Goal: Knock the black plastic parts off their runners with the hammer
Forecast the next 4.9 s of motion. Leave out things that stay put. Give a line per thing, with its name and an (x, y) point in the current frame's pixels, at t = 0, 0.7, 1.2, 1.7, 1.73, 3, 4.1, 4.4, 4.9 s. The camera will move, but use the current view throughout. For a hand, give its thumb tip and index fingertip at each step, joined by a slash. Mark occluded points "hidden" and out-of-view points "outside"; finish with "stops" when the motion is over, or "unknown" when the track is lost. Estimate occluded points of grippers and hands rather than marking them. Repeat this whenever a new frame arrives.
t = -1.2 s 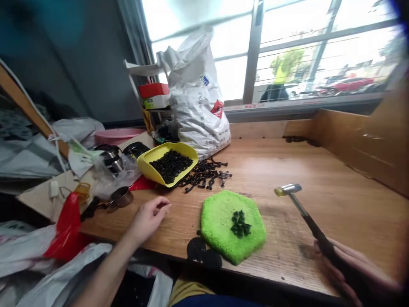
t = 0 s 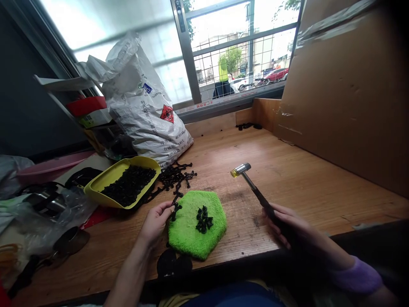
hammer with yellow tip: (257, 194) (258, 194) (254, 195) (223, 200) (225, 197) (229, 205) (232, 203) (232, 203) (231, 206)
black plastic runner: (175, 208) (195, 207) (196, 208) (195, 208) (195, 207) (197, 203) (189, 212) stops
left hand: (178, 207)/(179, 205) (197, 204)/(197, 204) (197, 205)/(198, 204) (195, 205)/(197, 207) (195, 205)/(197, 207) (198, 199)/(197, 202) (197, 207)/(192, 202) stops
right hand: (273, 211)/(266, 217) (273, 212)/(272, 222) (269, 211)/(261, 217) (242, 214)/(244, 219) (242, 214)/(244, 220) (250, 221)/(245, 227) (253, 220)/(241, 213) stops

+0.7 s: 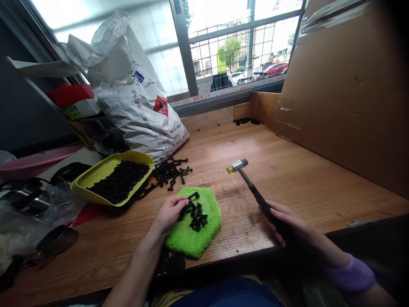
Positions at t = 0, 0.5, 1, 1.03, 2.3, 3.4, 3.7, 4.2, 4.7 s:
hammer with yellow tip: (254, 192) (250, 192) (218, 198) (220, 195) (225, 203) (227, 200) (228, 201) (226, 204) (226, 204)
black plastic runner: (189, 205) (189, 205) (189, 205) (189, 205) (191, 201) (182, 210) stops
left hand: (191, 202)/(191, 201) (191, 202)/(192, 201) (189, 202)/(191, 204) (189, 202)/(191, 204) (192, 196)/(191, 200) (190, 206)/(186, 200) (189, 206)/(185, 200) stops
right hand: (269, 210)/(267, 221) (265, 209)/(257, 215) (237, 212)/(239, 218) (237, 212)/(240, 218) (246, 220)/(240, 225) (249, 219)/(236, 211) (248, 219)/(238, 210) (247, 220)/(237, 213) (246, 221)/(237, 218)

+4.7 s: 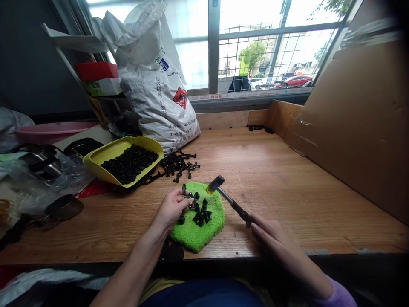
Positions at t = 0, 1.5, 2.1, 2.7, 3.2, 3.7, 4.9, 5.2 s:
hammer with yellow tip: (234, 205) hidden (261, 197) (265, 195) (265, 197) stops
black plastic runner: hidden hidden hidden (192, 167) (158, 183) (153, 198) (141, 201) (141, 201)
left hand: (196, 199)/(190, 195) outside unknown

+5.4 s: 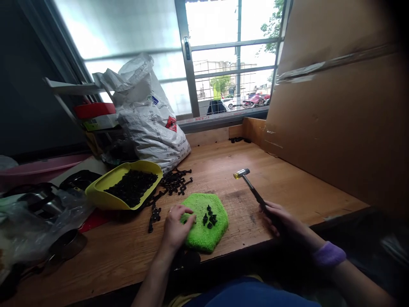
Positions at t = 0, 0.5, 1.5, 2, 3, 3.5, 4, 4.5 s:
hammer with yellow tip: (254, 190) (253, 190) (255, 192) (242, 197) (207, 221) (229, 208) (224, 202) (213, 212)
black plastic runner: (154, 217) (155, 211) (179, 219) (179, 219) (177, 218) (185, 217) stops
left hand: (192, 214)/(193, 214) (158, 208)/(154, 211) (180, 212)/(176, 212) (181, 212)/(176, 212) (182, 212)/(176, 213) (190, 211)/(187, 210) (193, 212)/(189, 211) (193, 212)/(189, 212)
right hand: (265, 205)/(261, 210) (264, 205)/(261, 210) (265, 206)/(261, 210) (255, 210)/(253, 216) (227, 228)/(231, 234) (247, 220)/(242, 226) (241, 215)/(243, 223) (231, 218)/(235, 226)

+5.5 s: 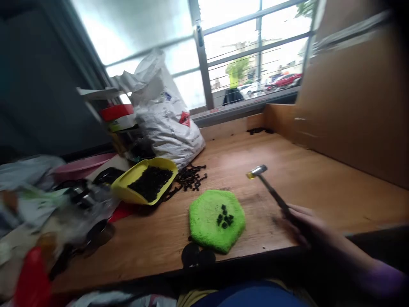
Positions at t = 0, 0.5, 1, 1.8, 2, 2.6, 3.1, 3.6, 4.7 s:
hammer with yellow tip: (273, 193) (285, 189) (279, 191) stops
black plastic runner: hidden hidden hidden hidden hidden hidden (184, 185) (164, 204) (168, 230)
black plastic runner: hidden hidden hidden hidden hidden hidden hidden (177, 195) (177, 205)
right hand: (287, 208)/(289, 223) (295, 209)/(294, 214) (296, 210)/(288, 215) (293, 209)/(284, 213) (293, 208)/(284, 213) (292, 209)/(285, 213) (295, 209)/(285, 212) (294, 209)/(287, 215) (293, 209)/(288, 216)

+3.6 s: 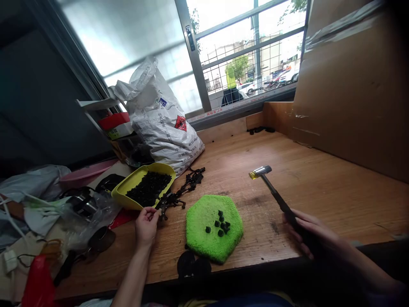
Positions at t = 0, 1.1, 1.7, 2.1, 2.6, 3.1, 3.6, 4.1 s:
hammer with yellow tip: (275, 194) (275, 196) (276, 196) (275, 196) (256, 207) (235, 209) (228, 232) (254, 205)
black plastic runner: (162, 210) (165, 237) (197, 229) (201, 231) (201, 233) (201, 233) (199, 234) (207, 218)
black plastic runner: (174, 201) (173, 212) stops
left hand: (161, 210)/(155, 211) (165, 242)/(166, 236) (200, 222)/(199, 222) (203, 225)/(200, 225) (204, 226)/(199, 227) (204, 226)/(198, 228) (202, 225)/(198, 228) (209, 210)/(204, 212)
right hand: (294, 215)/(287, 222) (292, 216)/(287, 223) (294, 217)/(292, 227) (291, 217)/(285, 224) (280, 227)/(270, 227) (255, 230)/(259, 239) (256, 240)/(260, 248) (274, 222)/(260, 223)

